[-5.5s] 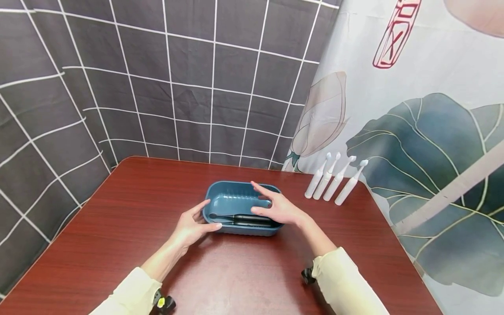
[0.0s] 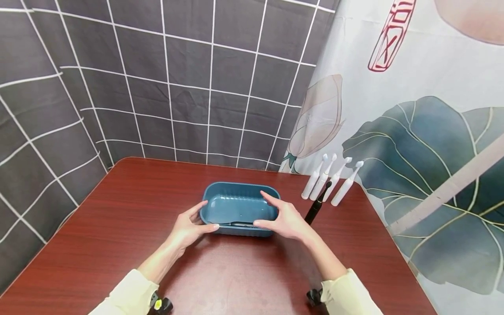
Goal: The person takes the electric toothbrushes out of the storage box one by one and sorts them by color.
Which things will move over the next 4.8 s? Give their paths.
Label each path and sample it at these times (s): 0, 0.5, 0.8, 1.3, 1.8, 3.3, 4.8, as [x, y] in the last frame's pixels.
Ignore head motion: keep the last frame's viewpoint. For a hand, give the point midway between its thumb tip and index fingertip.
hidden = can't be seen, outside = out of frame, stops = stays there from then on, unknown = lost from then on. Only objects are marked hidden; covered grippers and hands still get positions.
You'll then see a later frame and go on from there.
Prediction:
black electric toothbrush: [243, 224] [243, 224] [243, 224] [237, 222] [238, 217] [259, 187] [337, 206]
right hand: [260, 208] [243, 211] [239, 217] [238, 225] [238, 222] [257, 190] [339, 204]

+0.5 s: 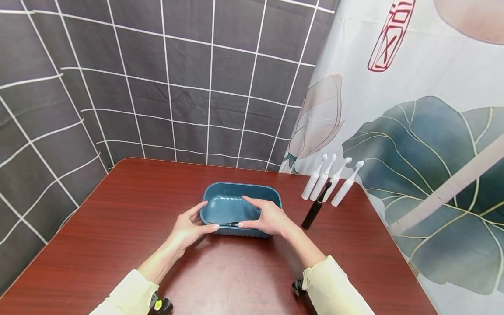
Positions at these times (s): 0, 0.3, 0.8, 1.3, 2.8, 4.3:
black electric toothbrush: [237, 224] [237, 224] [237, 222] [238, 217] [259, 187] [336, 206]
right hand: [243, 211] [239, 217] [238, 225] [238, 222] [257, 190] [339, 204]

